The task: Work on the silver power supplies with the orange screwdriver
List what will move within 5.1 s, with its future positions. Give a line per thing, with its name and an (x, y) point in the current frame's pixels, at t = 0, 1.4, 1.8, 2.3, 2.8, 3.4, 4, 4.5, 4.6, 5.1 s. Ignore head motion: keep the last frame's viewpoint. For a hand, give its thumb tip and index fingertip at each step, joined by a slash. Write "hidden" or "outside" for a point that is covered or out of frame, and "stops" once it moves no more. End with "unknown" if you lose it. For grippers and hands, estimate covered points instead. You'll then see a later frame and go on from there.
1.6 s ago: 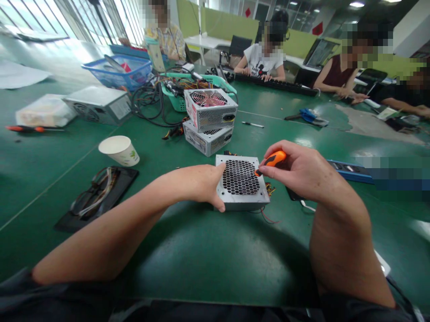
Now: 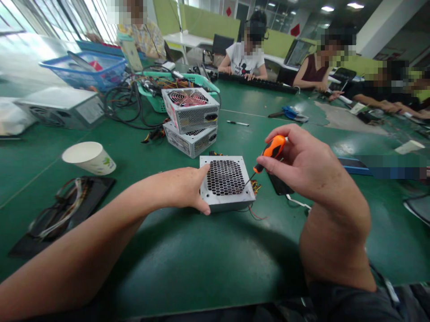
orange and black screwdriver: hidden (255, 178) (250, 176) (242, 157) (225, 170) (211, 176) (199, 174) (208, 169) (210, 171) (216, 172)
silver power supply with honeycomb grille: (226, 181) (226, 180) (226, 181) (226, 180) (225, 184) (221, 185) stops
left hand: (209, 213)/(212, 173) (209, 214)/(214, 176) (208, 215)/(214, 176) (209, 214)/(212, 177) (208, 215)/(214, 177) (208, 214)/(215, 187) (209, 212)/(215, 188) (207, 215)/(216, 188) (207, 215)/(217, 186) (206, 215)/(215, 181)

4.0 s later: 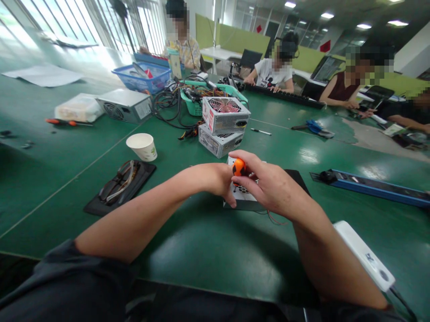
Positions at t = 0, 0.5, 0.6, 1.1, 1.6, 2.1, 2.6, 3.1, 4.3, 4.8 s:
orange and black screwdriver: (238, 169) (247, 165) (249, 167) (252, 169) (288, 156) (301, 159) (296, 169) (287, 180) (291, 144) (286, 144)
left hand: (235, 205)/(241, 187) (234, 207)/(241, 186) (234, 208)/(242, 185) (233, 207)/(241, 181) (234, 208)/(243, 175) (234, 208)/(240, 174) (235, 207)/(242, 173) (235, 208)/(240, 176) (235, 207)/(241, 172) (235, 208)/(240, 172)
right hand: (236, 179)/(227, 156) (245, 175)/(240, 150) (246, 177)/(242, 154) (248, 179)/(247, 160) (281, 165)/(291, 135) (292, 162)/(302, 148) (290, 173)/(291, 166) (281, 188)/(277, 180) (286, 143)/(291, 139) (281, 146)/(283, 137)

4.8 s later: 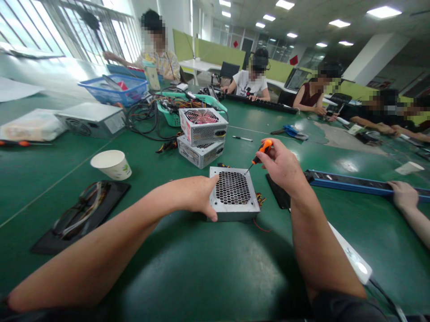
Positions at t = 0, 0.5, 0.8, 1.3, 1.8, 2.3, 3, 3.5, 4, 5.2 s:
orange and black screwdriver: (261, 152) (260, 152) (260, 152) (265, 148) (231, 148) (224, 145) (232, 176) (219, 185) (222, 181) (272, 183)
silver power supply with honeycomb grille: (232, 191) (233, 192) (233, 192) (232, 191) (232, 192) (232, 192) (230, 195) (228, 199) (228, 198) (232, 191)
left hand: (216, 222)/(221, 182) (215, 221)/(220, 183) (216, 222)/(221, 183) (216, 221)/(221, 183) (217, 220)/(219, 184) (216, 220)/(219, 184) (216, 219)/(217, 195) (216, 219)/(218, 201) (217, 219)/(220, 197) (217, 219)/(220, 185)
right hand: (256, 154)/(258, 145) (256, 155)/(257, 144) (256, 154)/(258, 144) (258, 151)/(264, 138) (227, 150)/(229, 140) (220, 150)/(222, 141) (225, 184)/(226, 168) (217, 194)/(210, 172) (217, 191)/(216, 172) (268, 192)/(264, 183)

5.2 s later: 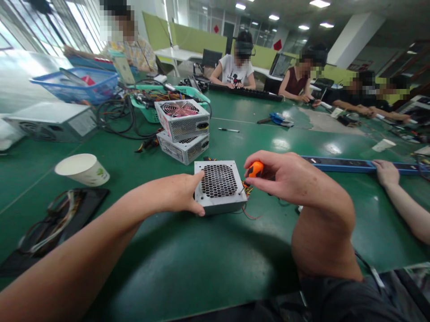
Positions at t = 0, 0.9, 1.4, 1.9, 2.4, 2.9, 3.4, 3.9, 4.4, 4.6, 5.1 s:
orange and black screwdriver: (253, 172) (255, 159) (257, 164) (259, 200) (252, 167) (255, 166) (252, 185) (249, 174) (255, 168) (257, 165) (258, 181)
right hand: (250, 180)/(246, 172) (248, 166)/(246, 150) (250, 173)/(250, 163) (253, 201)/(241, 202) (245, 176)/(241, 165) (247, 177)/(244, 164) (248, 193)/(240, 188) (245, 183)/(239, 176) unknown

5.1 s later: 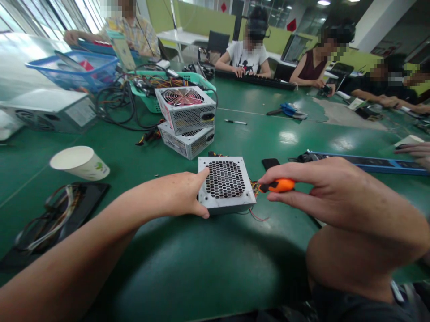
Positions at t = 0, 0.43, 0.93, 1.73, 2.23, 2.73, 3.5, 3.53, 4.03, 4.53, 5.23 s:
orange and black screwdriver: (275, 186) (274, 192) (265, 236) (263, 172) (263, 171) (263, 174) (264, 170) (264, 171) (268, 155) (274, 181) (264, 180)
silver power supply with honeycomb grille: (225, 182) (225, 182) (225, 182) (225, 183) (226, 182) (225, 182) (226, 183) (226, 183) (225, 183) (225, 186) (225, 200)
left hand: (208, 214)/(209, 178) (207, 215)/(209, 178) (208, 216)/(210, 177) (208, 214)/(209, 177) (208, 216)/(209, 178) (207, 216)/(209, 178) (209, 216)/(209, 178) (209, 215)/(209, 178) (209, 185)/(204, 153) (205, 201)/(211, 163) (206, 236)/(202, 201)
right hand: (270, 198)/(257, 187) (269, 201)/(254, 194) (262, 234)/(261, 258) (257, 185)/(252, 178) (258, 181)/(253, 173) (259, 182)/(253, 174) (259, 181)/(255, 170) (259, 182)/(255, 171) (261, 162)/(261, 151) (265, 184)/(272, 186) (255, 180)/(257, 181)

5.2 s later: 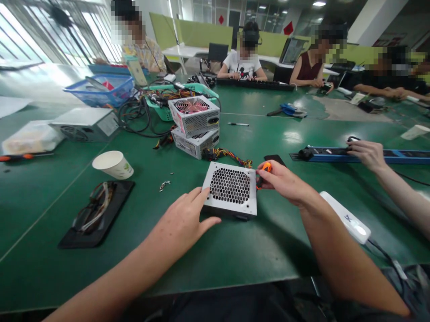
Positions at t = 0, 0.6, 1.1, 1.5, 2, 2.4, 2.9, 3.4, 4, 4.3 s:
orange and black screwdriver: (264, 171) (282, 149) (270, 181) (267, 180) (268, 178) (267, 178) (269, 175) (286, 144) (268, 153) (262, 159)
silver power supply with honeycomb grille: (231, 189) (229, 189) (230, 189) (235, 187) (234, 185) (234, 184) (234, 182) (229, 175) stops
left hand: (217, 218)/(212, 190) (203, 219)/(205, 168) (199, 221)/(211, 164) (210, 226)/(215, 168) (211, 225)/(215, 169) (211, 221)/(212, 166) (211, 214)/(212, 164) (211, 201)/(209, 158) (204, 196)/(213, 157) (207, 198)/(214, 160)
right hand: (257, 170)/(258, 172) (272, 147)/(278, 141) (258, 168)/(262, 172) (256, 169)/(258, 174) (258, 167)/(258, 170) (257, 168)/(259, 172) (259, 165)/(259, 167) (275, 148)/(279, 135) (259, 158)/(261, 150) (254, 166)/(253, 156)

